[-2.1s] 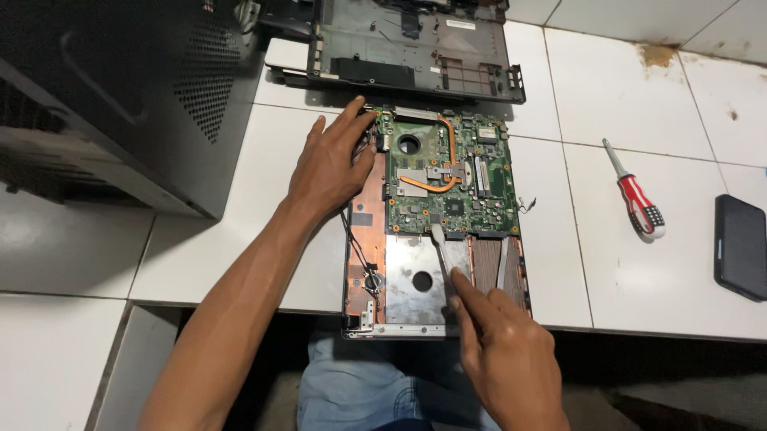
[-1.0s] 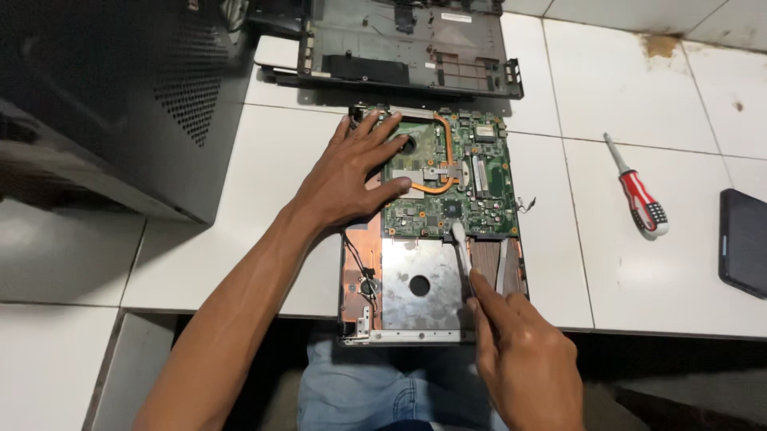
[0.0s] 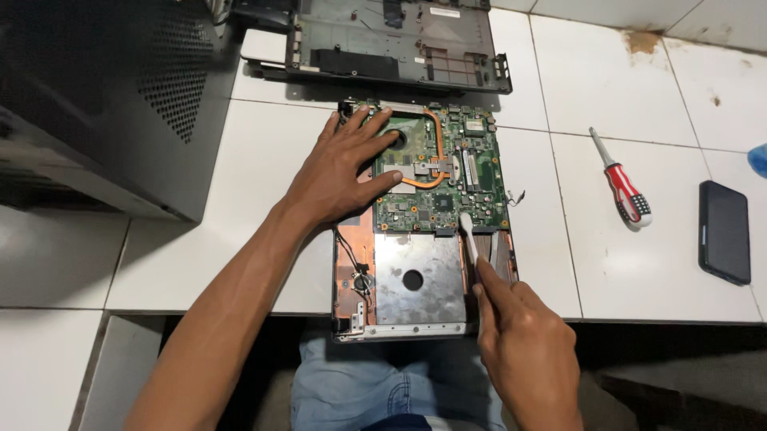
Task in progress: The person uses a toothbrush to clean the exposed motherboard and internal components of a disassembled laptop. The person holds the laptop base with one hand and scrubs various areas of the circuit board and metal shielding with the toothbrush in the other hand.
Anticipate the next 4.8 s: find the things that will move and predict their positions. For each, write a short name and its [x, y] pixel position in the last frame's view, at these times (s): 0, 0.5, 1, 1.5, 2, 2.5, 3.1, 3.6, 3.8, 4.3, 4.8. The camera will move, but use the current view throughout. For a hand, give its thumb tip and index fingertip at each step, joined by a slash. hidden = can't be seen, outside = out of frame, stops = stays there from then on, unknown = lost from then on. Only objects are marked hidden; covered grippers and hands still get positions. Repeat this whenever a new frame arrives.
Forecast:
white and purple toothbrush: [476, 256] [495, 240] [502, 249] [506, 256] [498, 238] [482, 208] [508, 131] [507, 120] [498, 128] [507, 122] [491, 126]
right hand: [478, 295]/[480, 261] [495, 279]/[497, 242] [503, 286]/[504, 252] [505, 295]/[509, 262] [504, 275]/[501, 243] [492, 243]/[490, 217] [523, 152]/[513, 132] [524, 120]/[527, 117] [516, 126]/[517, 126] [528, 121]/[530, 120] [511, 128]/[513, 125]

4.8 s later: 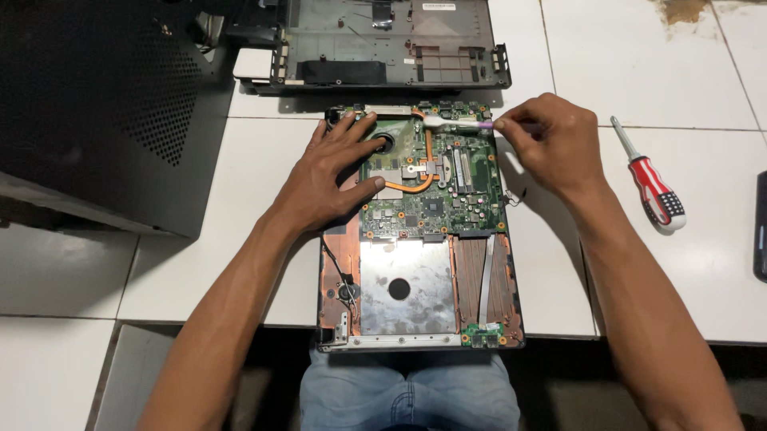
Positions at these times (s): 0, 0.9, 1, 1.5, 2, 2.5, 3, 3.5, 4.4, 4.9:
white and purple toothbrush: [478, 125] [395, 137] [403, 115] [413, 131] [438, 168] [425, 172] [410, 181] [461, 167] [509, 151] [501, 144]
left hand: [388, 183]/[388, 141] [341, 159]/[352, 105] [339, 158]/[350, 106] [340, 157]/[357, 112] [341, 159]/[357, 116] [341, 158]/[358, 117] [340, 158]/[359, 119] stops
right hand: [500, 124]/[502, 121] [423, 139]/[414, 130] [431, 118]/[419, 108] [437, 134]/[433, 127] [460, 144]/[456, 146] [443, 136]/[437, 127] [426, 139]/[420, 132] [478, 125]/[476, 121] [534, 121]/[522, 117] [522, 119]/[514, 112]

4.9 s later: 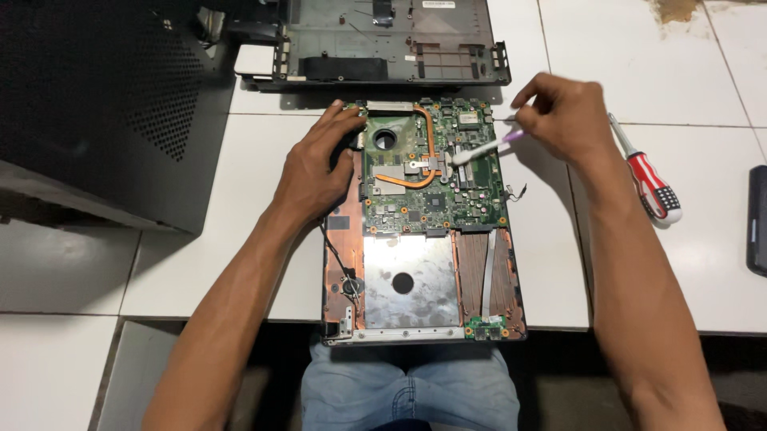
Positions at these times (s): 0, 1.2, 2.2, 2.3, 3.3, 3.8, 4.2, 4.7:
white and purple toothbrush: [502, 141] [511, 105] [502, 114] [508, 105] [504, 111] [500, 117] [494, 126] [493, 127]
right hand: [524, 116]/[516, 109] [559, 78]/[549, 73] [541, 84]/[533, 79] [554, 75]/[546, 71] [548, 83]/[538, 78] [541, 87]/[532, 82] [527, 100]/[517, 96] [525, 103]/[516, 98]

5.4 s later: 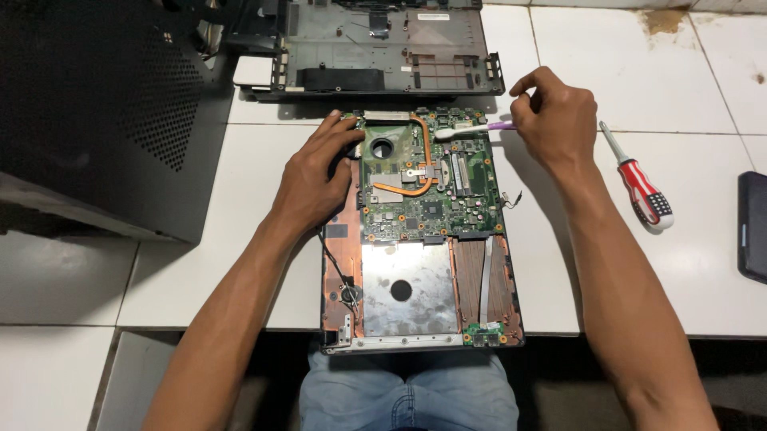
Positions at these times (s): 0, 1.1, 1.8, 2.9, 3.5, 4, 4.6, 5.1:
right hand: [527, 99]/[518, 94] [518, 103]/[509, 100] [516, 108]/[507, 105] [523, 102]/[514, 98] [522, 104]/[514, 98] [531, 97]/[521, 92] [522, 104]/[513, 100] [519, 106]/[510, 101]

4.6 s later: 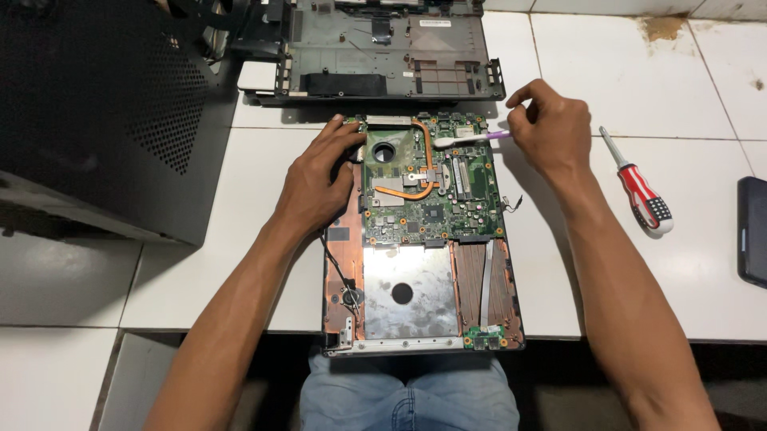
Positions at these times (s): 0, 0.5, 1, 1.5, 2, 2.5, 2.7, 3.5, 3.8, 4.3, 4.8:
white and purple toothbrush: [487, 136] [483, 138] [484, 140] [484, 141] [485, 140] [485, 140] [490, 136] [485, 144] [489, 153] [487, 142] [484, 127]
right hand: [522, 111]/[513, 106] [518, 112]/[510, 108] [515, 117]/[508, 112] [515, 117]/[507, 111] [518, 115]/[510, 111] [517, 114]/[510, 110] [525, 112]/[516, 108] [511, 121]/[503, 115] [508, 131]/[503, 127] [514, 122]/[505, 115] [491, 133]/[496, 127]

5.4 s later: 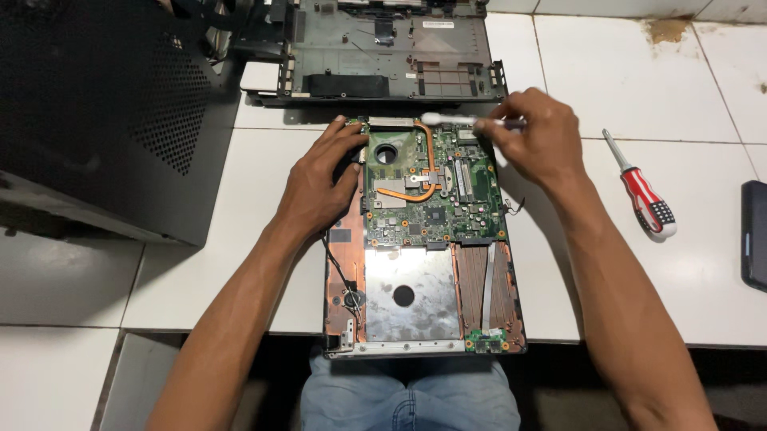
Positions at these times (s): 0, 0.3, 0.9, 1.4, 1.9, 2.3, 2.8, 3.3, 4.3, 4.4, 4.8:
white and purple toothbrush: [477, 121] [469, 136] [483, 123] [489, 128] [463, 214] [467, 229] [473, 207] [480, 240] [416, 221] [404, 225] [386, 227]
left hand: [353, 168]/[367, 138] [353, 168]/[367, 139] [353, 168]/[366, 139] [354, 168]/[365, 141] [361, 178]/[379, 140] [386, 190]/[385, 148] [387, 191]/[387, 151] [389, 189]/[388, 151] [357, 168]/[374, 145] stops
right hand: [482, 124]/[495, 122] [474, 136]/[481, 131] [491, 125]/[502, 121] [499, 132]/[511, 126] [469, 253]/[467, 220] [468, 264]/[470, 231] [477, 235]/[475, 210] [486, 281]/[482, 243] [430, 254]/[423, 230] [415, 260]/[409, 240] [404, 262]/[388, 238]

